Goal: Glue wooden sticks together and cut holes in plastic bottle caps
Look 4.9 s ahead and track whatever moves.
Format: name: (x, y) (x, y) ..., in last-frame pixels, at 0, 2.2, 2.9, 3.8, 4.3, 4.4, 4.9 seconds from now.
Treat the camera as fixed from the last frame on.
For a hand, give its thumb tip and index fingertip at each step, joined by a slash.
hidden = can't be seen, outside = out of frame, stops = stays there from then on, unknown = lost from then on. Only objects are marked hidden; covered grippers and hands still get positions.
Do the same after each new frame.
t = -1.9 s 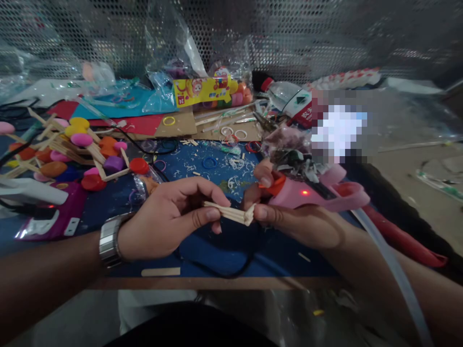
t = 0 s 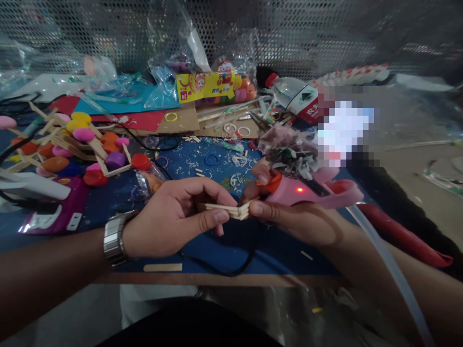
pink hot glue gun: (304, 183) (303, 190) (302, 190) (304, 179) (307, 176) (308, 176) (323, 173)
left hand: (235, 215)/(231, 209) (235, 219)/(232, 214) (237, 219)/(231, 214) (237, 216)/(229, 213) (240, 219)/(231, 219) (239, 221)/(232, 219) (239, 218)/(231, 213)
right hand: (247, 203)/(243, 211) (242, 210)/(243, 208) (243, 209)/(243, 211) (260, 191)/(261, 185) (257, 189)/(262, 184) (256, 189)/(263, 185) (259, 184)/(274, 177)

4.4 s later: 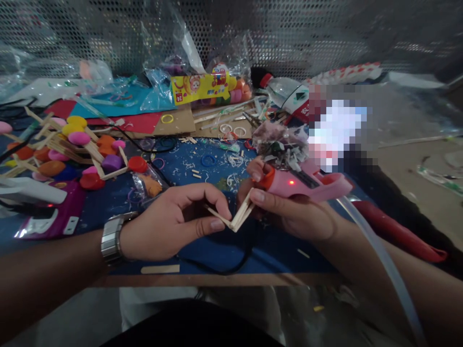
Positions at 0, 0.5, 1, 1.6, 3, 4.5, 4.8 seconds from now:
pink hot glue gun: (298, 176) (312, 173) (308, 169) (315, 160) (282, 185) (289, 174) (287, 171)
bundle of wooden sticks: (221, 218) (220, 215) (219, 210) (202, 202) (197, 209) (213, 209) (213, 209)
wooden craft stick: (242, 208) (243, 203) (241, 198) (247, 185) (229, 202) (211, 194) (213, 198)
wooden craft stick: (245, 215) (246, 208) (244, 203) (254, 191) (228, 219) (238, 213) (238, 213)
left hand: (232, 222)/(226, 220) (232, 219)/(225, 214) (228, 213)/(223, 209) (217, 202)/(214, 199) (224, 211)/(216, 216) (226, 201)/(215, 198) (226, 203)/(215, 200)
right hand: (248, 190)/(256, 185) (250, 186)/(267, 177) (250, 180)/(265, 174) (258, 172)/(275, 163) (224, 205)/(239, 203) (228, 202)/(253, 184) (228, 199)/(251, 185)

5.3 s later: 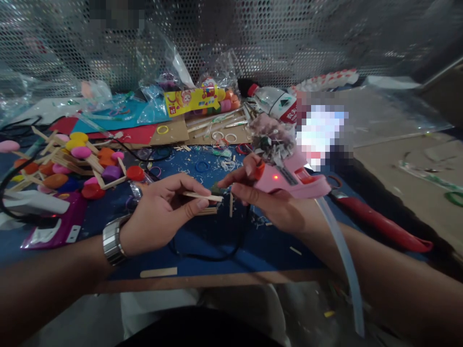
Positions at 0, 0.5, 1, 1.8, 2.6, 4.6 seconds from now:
pink hot glue gun: (284, 170) (279, 178) (278, 179) (273, 178) (273, 173) hidden
left hand: (212, 199)/(205, 196) (215, 203)/(205, 204) (215, 203)/(203, 205) (215, 202)/(207, 203) (215, 200)/(207, 200) (203, 192)/(203, 201)
right hand: (229, 187)/(249, 178) (217, 206)/(246, 185) (218, 207)/(243, 188) (218, 207)/(245, 186) (218, 200)/(244, 184) unknown

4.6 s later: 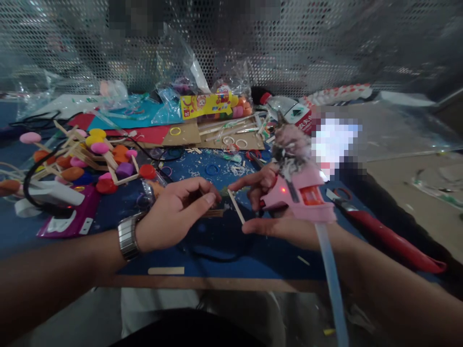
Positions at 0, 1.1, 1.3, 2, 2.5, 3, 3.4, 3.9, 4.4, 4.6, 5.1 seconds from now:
pink hot glue gun: hidden (310, 175) (316, 169) (339, 159) (310, 183) (301, 188) (303, 189) (310, 186) (329, 169) (328, 168) (309, 177)
wooden craft stick: hidden (247, 201) (256, 192) (276, 178) (240, 210) (232, 214) (231, 211) (237, 210) (254, 184) (254, 183) (242, 196)
thin wooden stick: hidden hidden hidden hidden hidden hidden hidden hidden (200, 181) (187, 173) (196, 179)
left hand: (218, 193)/(216, 202) (229, 214)/(223, 219) (232, 215)/(223, 219) (217, 189)/(218, 192) (235, 215)/(232, 206) (234, 209)/(220, 213) (235, 209)/(219, 212) (229, 199)/(217, 205) (209, 175)/(206, 191) (211, 181)/(206, 179) (220, 187)/(217, 181)

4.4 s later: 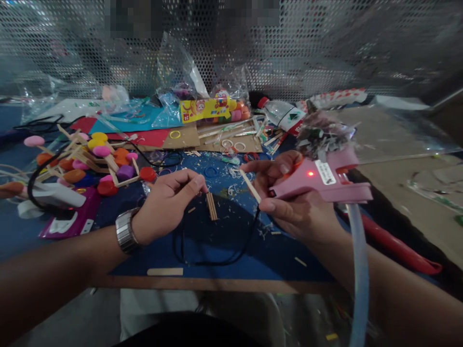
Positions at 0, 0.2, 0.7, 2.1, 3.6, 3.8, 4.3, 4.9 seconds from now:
pink hot glue gun: (320, 172) (319, 171) (302, 180) (282, 193) (287, 182) (283, 182) (288, 172) (287, 179)
wooden craft stick: (250, 186) (250, 186) (239, 198) (222, 226) (220, 220) (220, 220) (222, 217) (225, 217)
thin wooden stick: (199, 183) (187, 176) (196, 181) (208, 211) (206, 205) stops
left hand: (208, 178)/(205, 193) (210, 183)/(205, 182) (218, 189)/(216, 183) (231, 223)/(220, 230) (229, 219)/(218, 225) (228, 216)/(217, 227) (229, 215)/(218, 223) (233, 219)/(219, 224)
right hand: (254, 208)/(285, 177) (256, 206)/(284, 176) (241, 222)/(270, 186) (226, 212)/(250, 201) (231, 203)/(258, 192) (226, 204)/(255, 194) (234, 195)/(261, 185) (229, 208)/(259, 192)

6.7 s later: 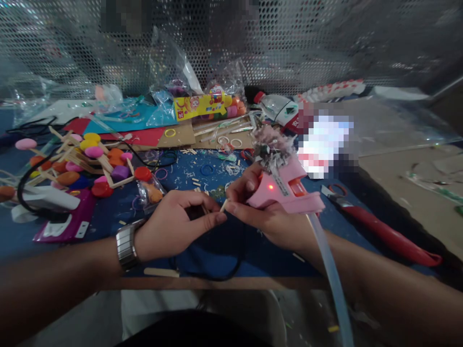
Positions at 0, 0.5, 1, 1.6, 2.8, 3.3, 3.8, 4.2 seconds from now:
right hand: (223, 205)/(252, 192) (223, 206)/(251, 189) (224, 204)/(255, 190) (222, 217)/(252, 200) (226, 206)/(253, 192) (225, 204)/(254, 192) (229, 210)/(251, 195) (228, 208)/(250, 193)

